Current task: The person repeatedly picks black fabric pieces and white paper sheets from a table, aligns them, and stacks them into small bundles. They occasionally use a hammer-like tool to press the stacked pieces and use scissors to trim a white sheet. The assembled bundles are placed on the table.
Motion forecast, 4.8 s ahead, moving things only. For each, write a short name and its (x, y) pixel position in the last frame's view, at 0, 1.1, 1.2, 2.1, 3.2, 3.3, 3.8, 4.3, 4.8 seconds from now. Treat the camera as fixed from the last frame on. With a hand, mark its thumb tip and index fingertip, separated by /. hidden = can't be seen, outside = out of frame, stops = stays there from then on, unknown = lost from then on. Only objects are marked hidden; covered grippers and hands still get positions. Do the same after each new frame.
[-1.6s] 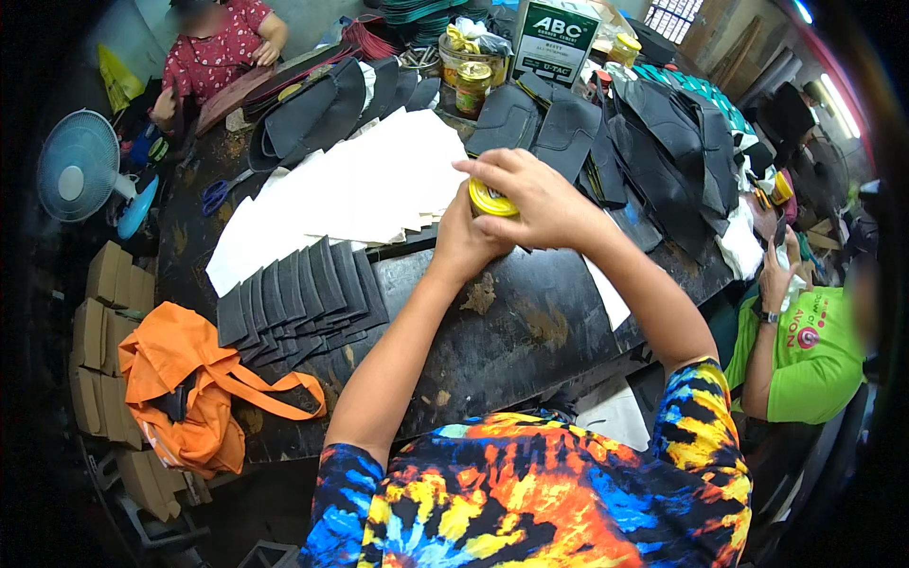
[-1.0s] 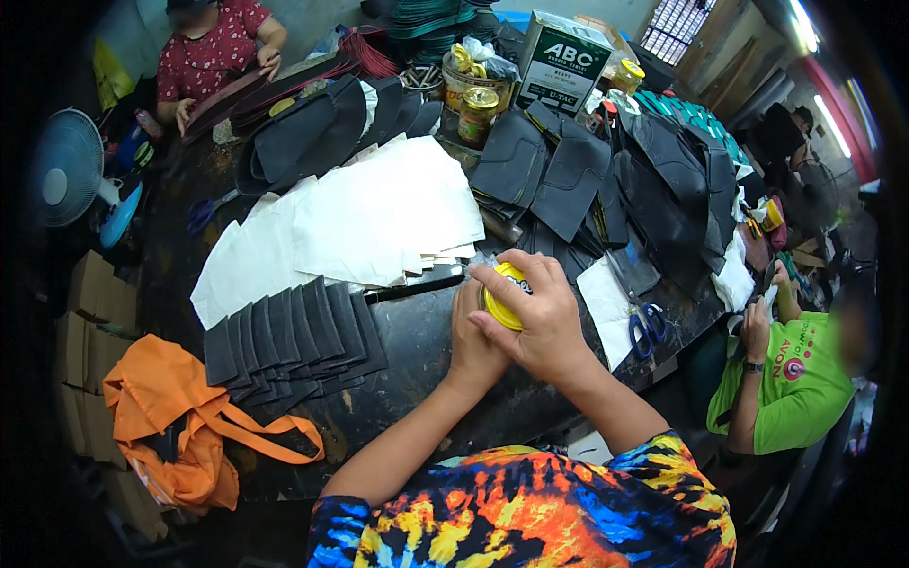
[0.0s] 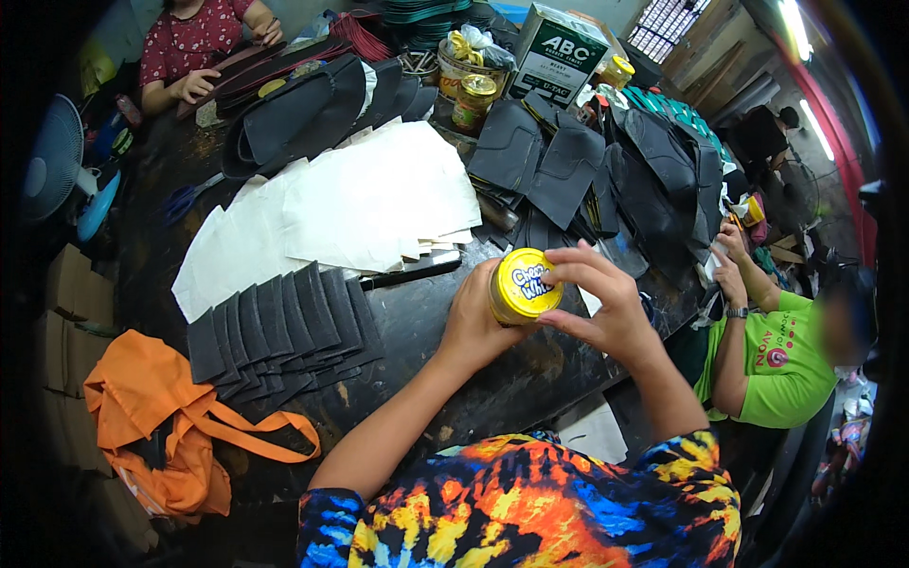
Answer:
glass jar with yellow lid: (523, 288) (484, 103) (469, 99) (456, 109) stops
large blue-handled scissors: (646, 305) (646, 305) (646, 305) (646, 305) (646, 305) (646, 305) (626, 276) (624, 287) (624, 287)
left hand: (533, 324)/(502, 261) (315, 426)/(260, 410) (316, 422)/(265, 408) (303, 419)/(258, 409) (297, 410)/(251, 397) (297, 409)/(252, 396) (307, 410)/(263, 395) (315, 411)/(278, 390) (326, 409)/(280, 386)
right hand: (546, 323)/(543, 276) (483, 120)/(486, 41) (463, 107)/(466, 38) (432, 405)/(420, 339) (531, 360)/(537, 313) (593, 311)/(618, 271) (624, 284)/(634, 242) (571, 281)/(576, 245) (492, 231)/(507, 206)

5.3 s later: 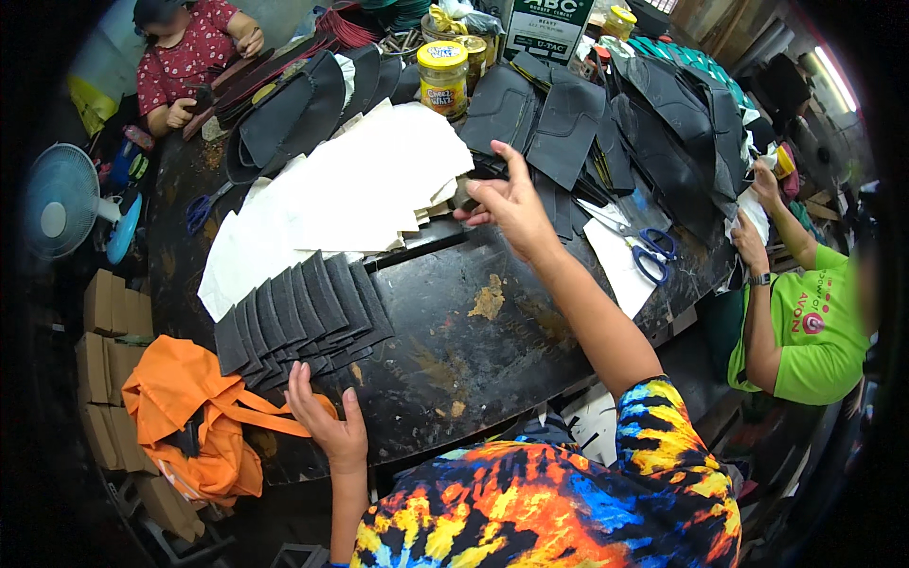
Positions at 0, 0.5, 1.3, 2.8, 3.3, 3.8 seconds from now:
wooden-handled hammer: (479, 192) (456, 178) (485, 180) (619, 255) stops
right hand: (467, 184)/(494, 149) (474, 145)/(474, 130) (456, 163)/(452, 98) (467, 363)/(467, 291) (428, 330)/(426, 259) (412, 341)/(424, 257)

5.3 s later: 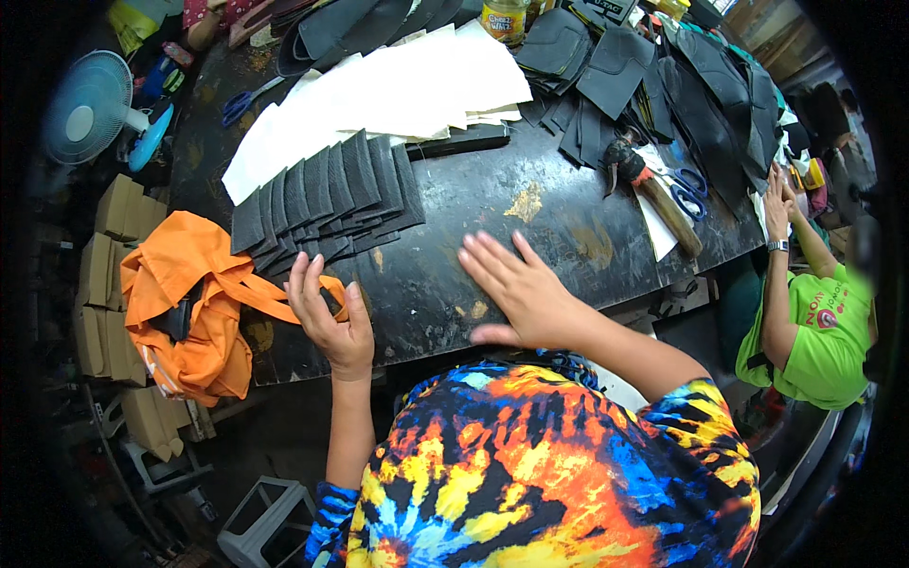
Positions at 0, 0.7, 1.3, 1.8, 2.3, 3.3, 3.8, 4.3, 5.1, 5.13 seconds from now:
left hand: (352, 284)/(316, 258) (375, 286)/(344, 255) (529, 324)/(547, 301) (480, 231)/(474, 198) (463, 233)/(452, 197) (477, 230)/(464, 194) (477, 235)/(474, 202) (475, 233)/(472, 202) (481, 263)/(483, 234) (481, 263)/(483, 234)
right hand: (471, 337)/(466, 252) (526, 363)/(513, 308) (474, 254)/(470, 199) (481, 238)/(483, 185) (469, 255)/(476, 208) (486, 251)/(487, 226) (489, 255)/(484, 219) (486, 253)/(485, 230) (702, 80)/(692, 77) (712, 60)/(709, 53)

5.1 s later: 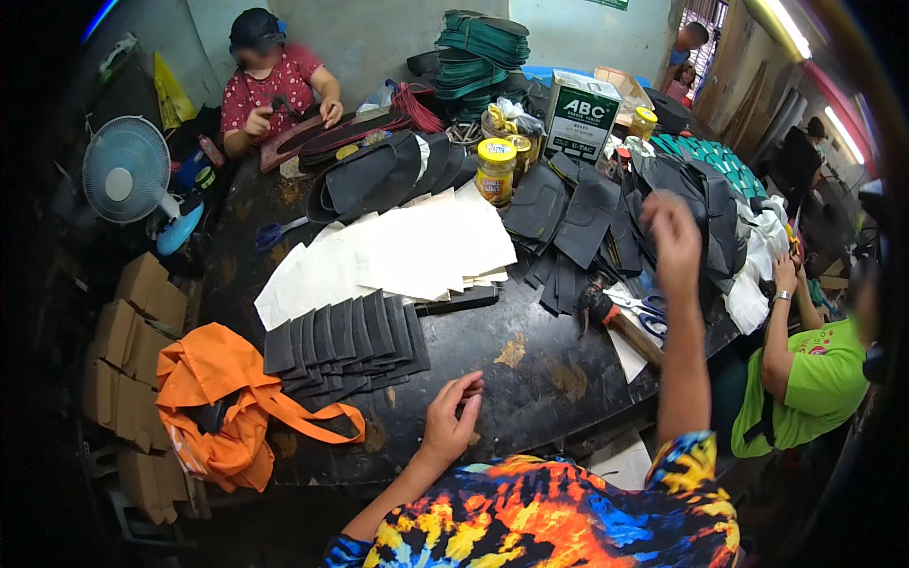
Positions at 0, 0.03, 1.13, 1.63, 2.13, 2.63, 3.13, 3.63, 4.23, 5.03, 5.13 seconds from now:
left hand: (476, 397)/(478, 374) (476, 398)/(478, 374) (503, 408)/(505, 384) (479, 391)/(496, 396) (478, 386)/(490, 379) (484, 383)/(489, 382) (504, 409)/(498, 407) (452, 367)/(469, 380) (457, 374)/(475, 381) (438, 369)/(460, 397) (429, 363)/(452, 381)
right hand: (656, 215)/(649, 213) (667, 190)/(665, 182) (509, 386)/(515, 380) (488, 413)/(482, 392) (493, 423)/(480, 384) (522, 402)/(497, 384) (520, 365)/(538, 386) (462, 419)/(451, 374) (451, 432)/(449, 367) (462, 433)/(448, 367) (477, 418)/(459, 364)

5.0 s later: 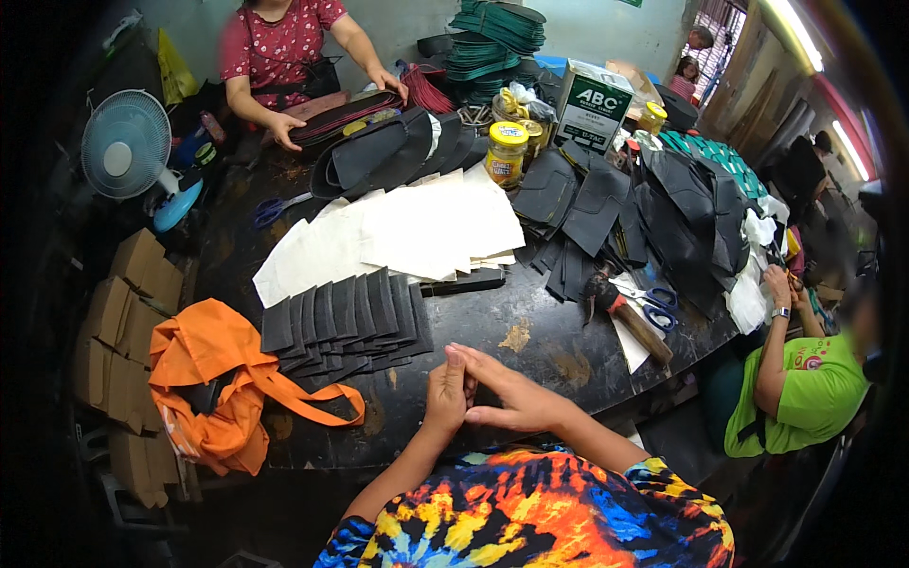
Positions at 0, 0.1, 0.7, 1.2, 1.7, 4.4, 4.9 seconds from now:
left hand: (443, 351)/(464, 381) (434, 344)/(456, 364) (494, 385)/(511, 347) (506, 390)/(488, 334) (509, 427)/(514, 383) (508, 414)/(513, 375) (505, 410)/(509, 376)
right hand: (467, 417)/(454, 349) (482, 402)/(465, 346) (485, 360)/(495, 305) (757, 312)/(830, 261) (564, 305)/(589, 239) unknown

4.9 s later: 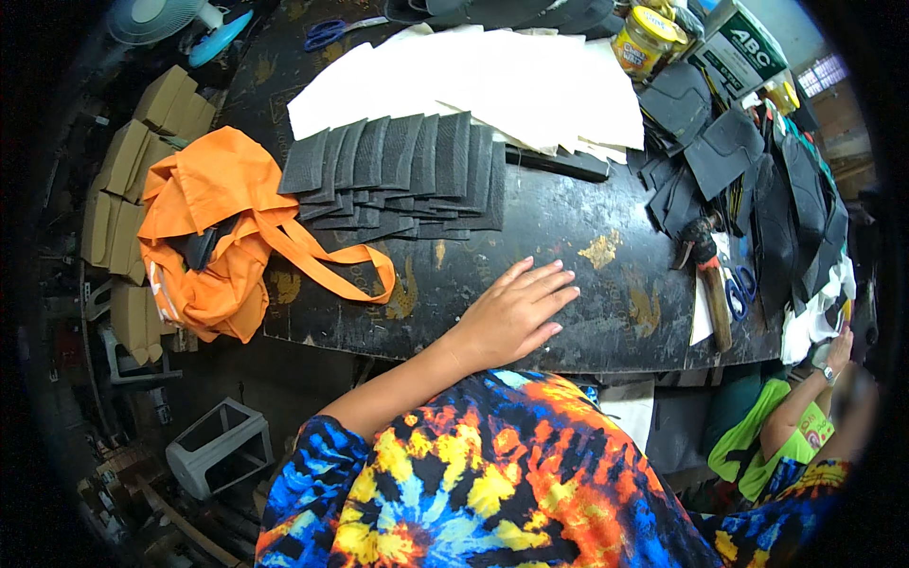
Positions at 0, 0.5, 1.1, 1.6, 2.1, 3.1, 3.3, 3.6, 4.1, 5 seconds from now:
stack of black fabric pieces: (396, 175) (396, 175) (396, 175) (413, 190) (428, 198) (705, 194) (671, 194) (674, 195) (687, 196) (687, 196)
white paper sheet: (508, 89) (508, 89) (508, 89) (508, 89) (508, 89) (508, 89) (508, 89) (508, 89) (529, 85) (509, 206)
left hand: (555, 328)/(573, 292) (556, 333)/(577, 294) (311, 98)/(298, 77) (359, 184)/(342, 156) (384, 202)/(365, 176) (656, 229)/(665, 196) (627, 215)/(619, 184) (465, 91)/(443, 61) (467, 46)/(486, 16) (482, 210)/(480, 140)

